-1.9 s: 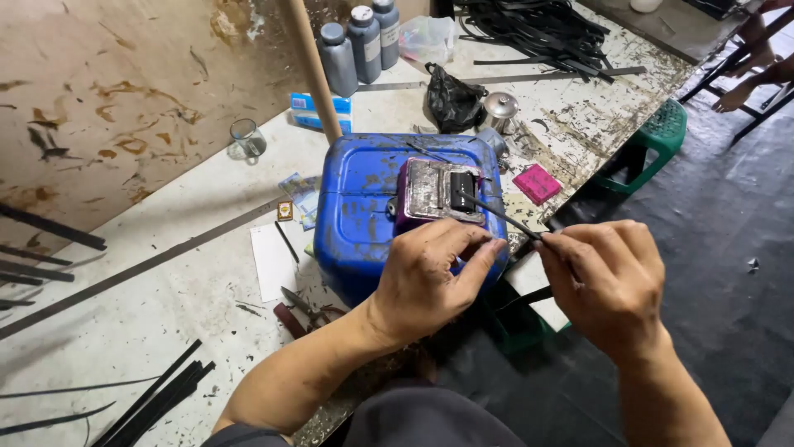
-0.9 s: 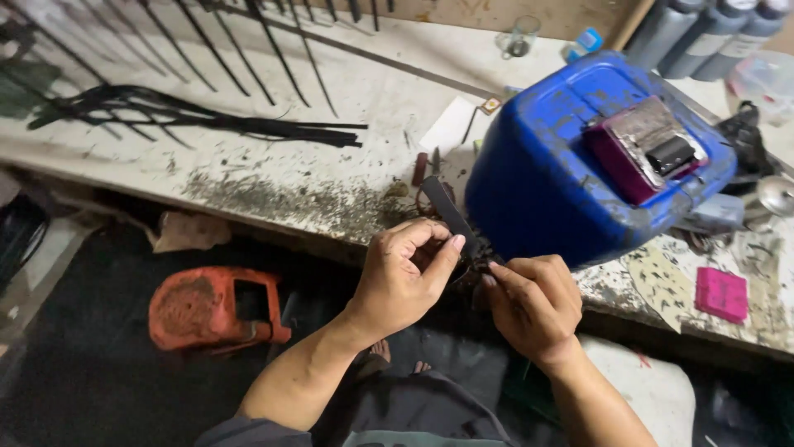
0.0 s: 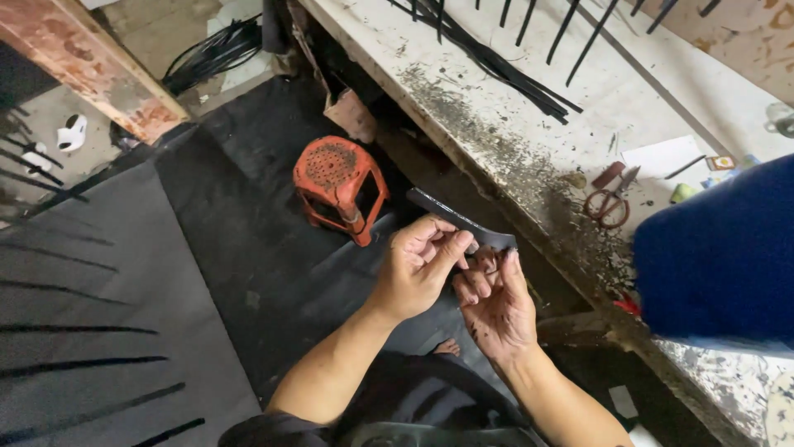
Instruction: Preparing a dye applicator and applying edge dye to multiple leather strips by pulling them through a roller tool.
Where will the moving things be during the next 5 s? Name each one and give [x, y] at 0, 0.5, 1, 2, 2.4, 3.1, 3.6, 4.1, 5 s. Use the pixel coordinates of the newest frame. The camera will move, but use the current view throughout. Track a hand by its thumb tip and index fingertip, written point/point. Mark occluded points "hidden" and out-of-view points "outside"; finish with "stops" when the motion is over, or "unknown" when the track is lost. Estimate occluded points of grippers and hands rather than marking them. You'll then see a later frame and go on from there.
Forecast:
black leather strip: [471, 228] [435, 278] [460, 322] [670, 343] [719, 356] [789, 317] outside outside outside
left hand: [466, 234]/[464, 237] [414, 282]/[416, 283] [419, 318]/[430, 316] [667, 326]/[670, 344] [742, 298]/[730, 287] outside outside outside outside
right hand: [511, 251]/[501, 262] [470, 286]/[466, 295] [497, 324]/[493, 331] [663, 356]/[662, 368] [724, 408]/[681, 418] outside outside outside outside

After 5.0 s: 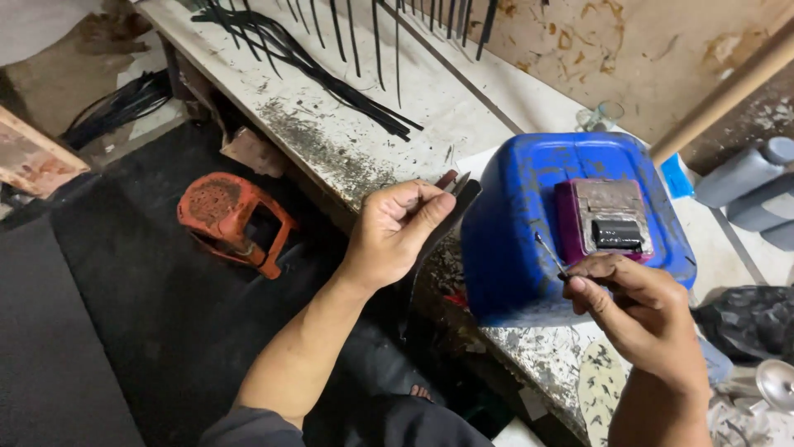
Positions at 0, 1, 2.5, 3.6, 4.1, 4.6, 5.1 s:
black leather strip: [428, 246] [403, 249] [396, 250] [386, 270] [384, 270] [398, 263] [417, 262]
thin metal applicator stick: [552, 257] [450, 258] [462, 232] [428, 273] [455, 247] [624, 182] [665, 195]
left hand: [450, 203]/[450, 218] [429, 200]/[436, 210] [423, 198]/[422, 221] [424, 195]/[421, 217] [420, 201]/[425, 218] [416, 206]/[418, 218] [422, 189]/[421, 197]
right hand: [574, 284]/[576, 289] [475, 283]/[477, 278] [479, 257]/[493, 263] [452, 292]/[458, 286] [472, 269]/[483, 268] [635, 212]/[642, 210] [672, 207]/[677, 208]

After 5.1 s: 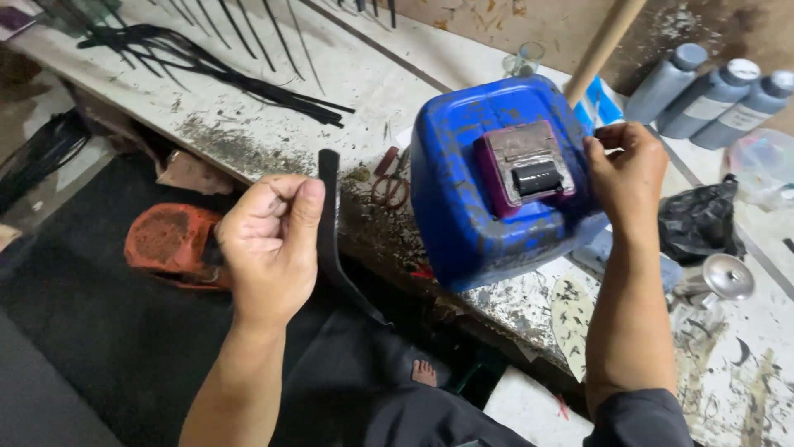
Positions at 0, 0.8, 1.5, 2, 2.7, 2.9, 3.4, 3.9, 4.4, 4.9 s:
black leather strip: [331, 263] [255, 255] [148, 343] [151, 343] [134, 383] [150, 375] [149, 397] [163, 426] outside outside
left hand: [315, 187]/[319, 195] [182, 180]/[208, 194] outside/[13, 336] [76, 393]/[114, 375] [128, 391]/[143, 394] [182, 367]/[179, 369] [181, 385]/[183, 387] [186, 420]/[188, 421] outside outside
right hand: [591, 139]/[596, 138] [329, 311]/[295, 290] [285, 306]/[265, 321] [236, 316]/[230, 332] [218, 318]/[220, 328] [202, 340]/[209, 350] [190, 365]/[200, 374] [221, 376]/[230, 385] [243, 395]/[248, 411] outside

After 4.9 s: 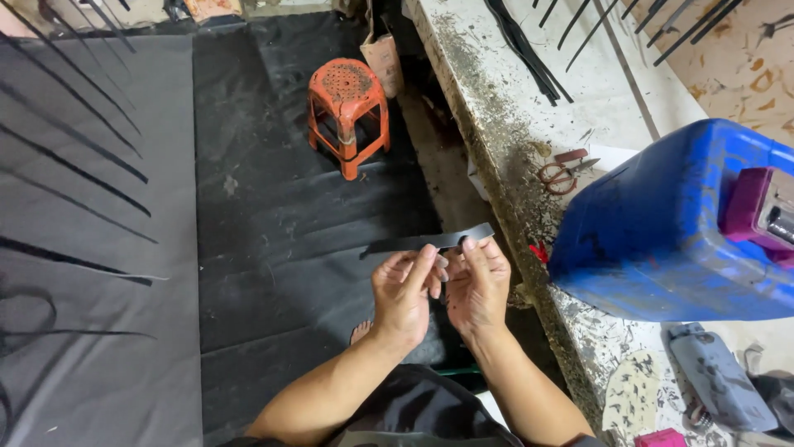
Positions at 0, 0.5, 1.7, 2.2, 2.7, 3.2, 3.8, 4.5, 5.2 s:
black leather strip: [419, 242] [421, 281] [332, 417] outside outside outside outside outside outside
left hand: [433, 249]/[434, 255] [430, 287]/[432, 291] [318, 423]/[320, 430] outside outside outside outside outside unknown
right hand: [467, 240]/[466, 249] [486, 269]/[484, 279] [415, 410]/[413, 424] outside outside outside outside outside outside

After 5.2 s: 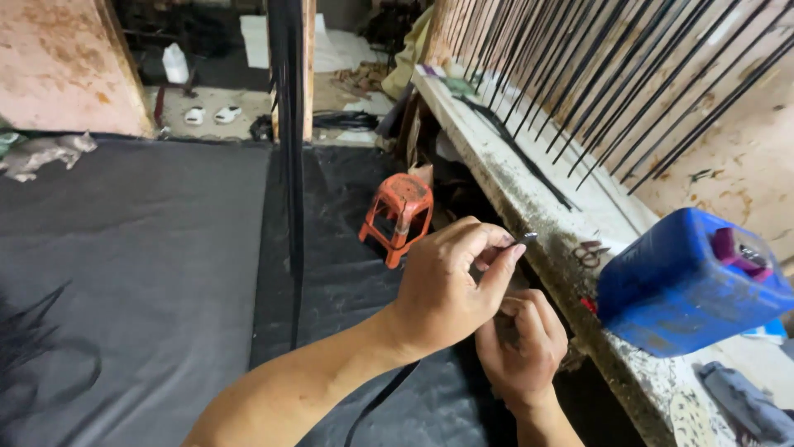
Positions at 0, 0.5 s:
black leather strip: [403, 375] [376, 306]
left hand: [519, 249]/[509, 248] [463, 216]/[460, 217]
right hand: [493, 298]/[499, 317] [516, 279]/[525, 293]

